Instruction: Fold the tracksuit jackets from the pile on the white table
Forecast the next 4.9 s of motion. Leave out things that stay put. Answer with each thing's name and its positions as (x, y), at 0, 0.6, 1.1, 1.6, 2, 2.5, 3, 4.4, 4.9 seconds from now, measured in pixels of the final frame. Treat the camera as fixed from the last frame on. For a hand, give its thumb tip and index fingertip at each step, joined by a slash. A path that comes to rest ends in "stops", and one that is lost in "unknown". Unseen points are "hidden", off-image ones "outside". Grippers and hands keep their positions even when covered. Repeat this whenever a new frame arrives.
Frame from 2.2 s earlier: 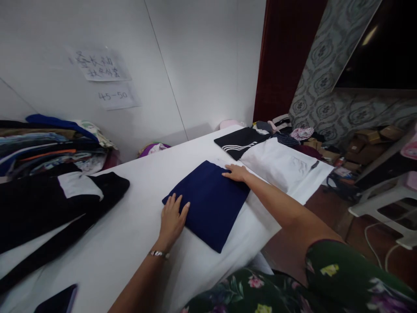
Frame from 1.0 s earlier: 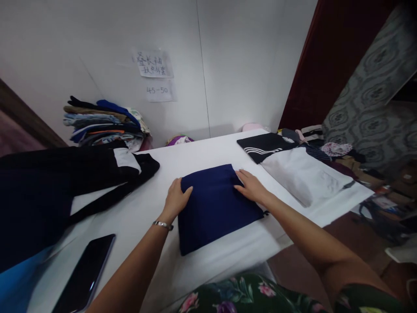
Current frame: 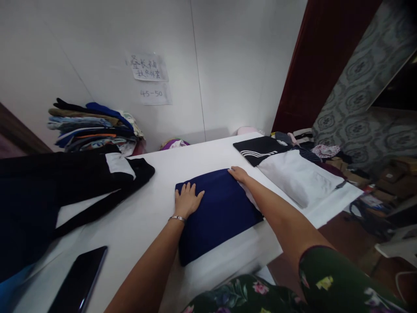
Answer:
navy and white tracksuit jacket: (218, 211) (217, 210) (216, 210) (217, 210) (214, 212) (215, 209) (217, 209) (211, 185) (221, 210)
left hand: (203, 190)/(194, 184) (202, 191)/(194, 184) (195, 187)/(189, 182) (186, 194)/(175, 190) (186, 199)/(176, 193) (193, 214)/(178, 202) (198, 227)/(180, 216) (164, 176)/(166, 171) unknown
right hand: (228, 169)/(230, 168) (229, 170)/(230, 169) (249, 184)/(249, 178) (259, 204)/(261, 192) (259, 201)/(263, 188) (257, 202)/(263, 191) (267, 207)/(264, 200) (271, 145)/(267, 142) (243, 168)/(244, 168)

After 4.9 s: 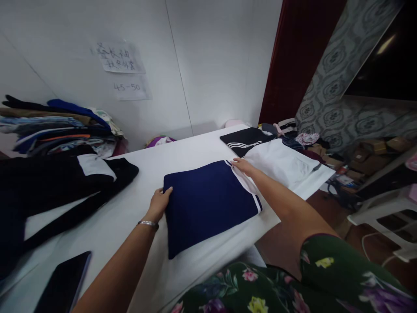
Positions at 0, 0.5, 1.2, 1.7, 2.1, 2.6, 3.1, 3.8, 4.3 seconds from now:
right hand: (229, 160)/(230, 160) (216, 190)/(213, 179) (243, 178)/(243, 179) (204, 210)/(198, 193) (233, 188)/(232, 179) (243, 187)/(239, 186) (232, 179)/(232, 179) (200, 216)/(195, 198) (247, 181)/(241, 172)

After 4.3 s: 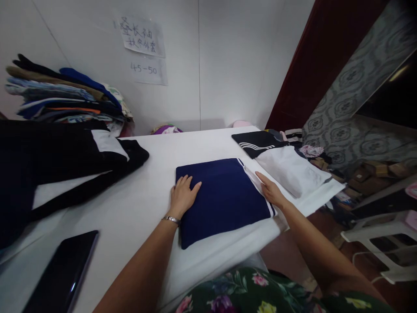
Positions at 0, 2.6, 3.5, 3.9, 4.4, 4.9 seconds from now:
navy and white tracksuit jacket: (222, 198) (225, 190) (224, 189) (223, 188) (226, 180) (243, 146)
left hand: (199, 183)/(192, 177) (199, 177)/(193, 174) (198, 179)/(194, 178) (199, 178)/(195, 181) (197, 172)/(195, 172) (220, 140)/(217, 140)

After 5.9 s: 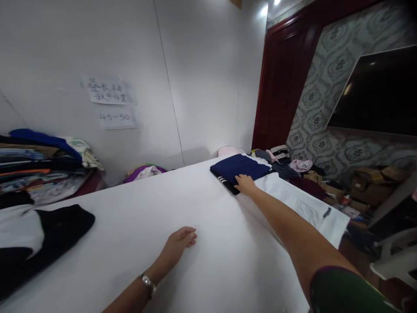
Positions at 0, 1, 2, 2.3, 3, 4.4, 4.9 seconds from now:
navy and white tracksuit jacket: (240, 167) (238, 176) stops
left hand: (198, 231)/(197, 232) (195, 242)/(198, 238) unknown
right hand: (235, 185)/(236, 178) (224, 216)/(220, 212) (192, 305)/(182, 295) (192, 306)/(182, 295) (185, 310)/(178, 296) (235, 250)/(229, 248) (250, 238)/(251, 231)

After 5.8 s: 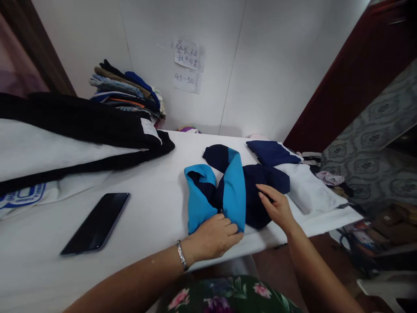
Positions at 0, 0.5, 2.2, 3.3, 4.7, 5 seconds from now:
navy and turquoise hooded jacket: (235, 190) (227, 188) (229, 196) (231, 176) (205, 179) (210, 180)
left hand: (235, 240)/(242, 237) (234, 234)/(237, 224) (200, 184)/(198, 182) (190, 157)/(189, 157) (134, 156)/(135, 154) (166, 165)/(161, 159)
right hand: (261, 194)/(257, 186) (221, 181)/(221, 175) (279, 186)/(281, 183) (269, 191)/(264, 187) (233, 204)/(230, 209) (239, 187)/(234, 189)

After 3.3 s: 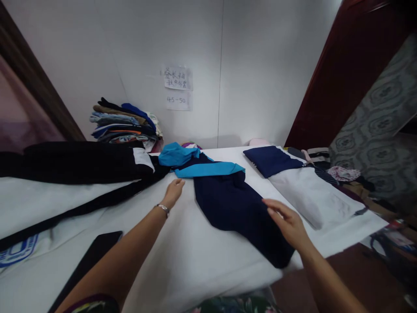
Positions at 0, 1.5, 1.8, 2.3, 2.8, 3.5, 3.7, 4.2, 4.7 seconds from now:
navy and turquoise hooded jacket: (225, 198) (198, 205) (202, 208) (192, 215) (199, 217) (205, 218) (204, 219) (222, 217) (226, 221)
left hand: (184, 180)/(184, 180) (125, 191)/(128, 187) (157, 196)/(153, 189) (167, 208)/(159, 196) (187, 210)/(182, 205) (164, 203)/(164, 207) (164, 201)/(159, 208) (184, 232)/(187, 222) (160, 207)/(154, 217)
right hand: (268, 213)/(262, 206) (227, 235)/(226, 241) (231, 216)/(226, 218) (157, 262)/(149, 265) (205, 189)/(207, 182) (252, 179)/(252, 175) (239, 213)/(237, 196) (271, 192)/(267, 186) (276, 198)/(269, 184)

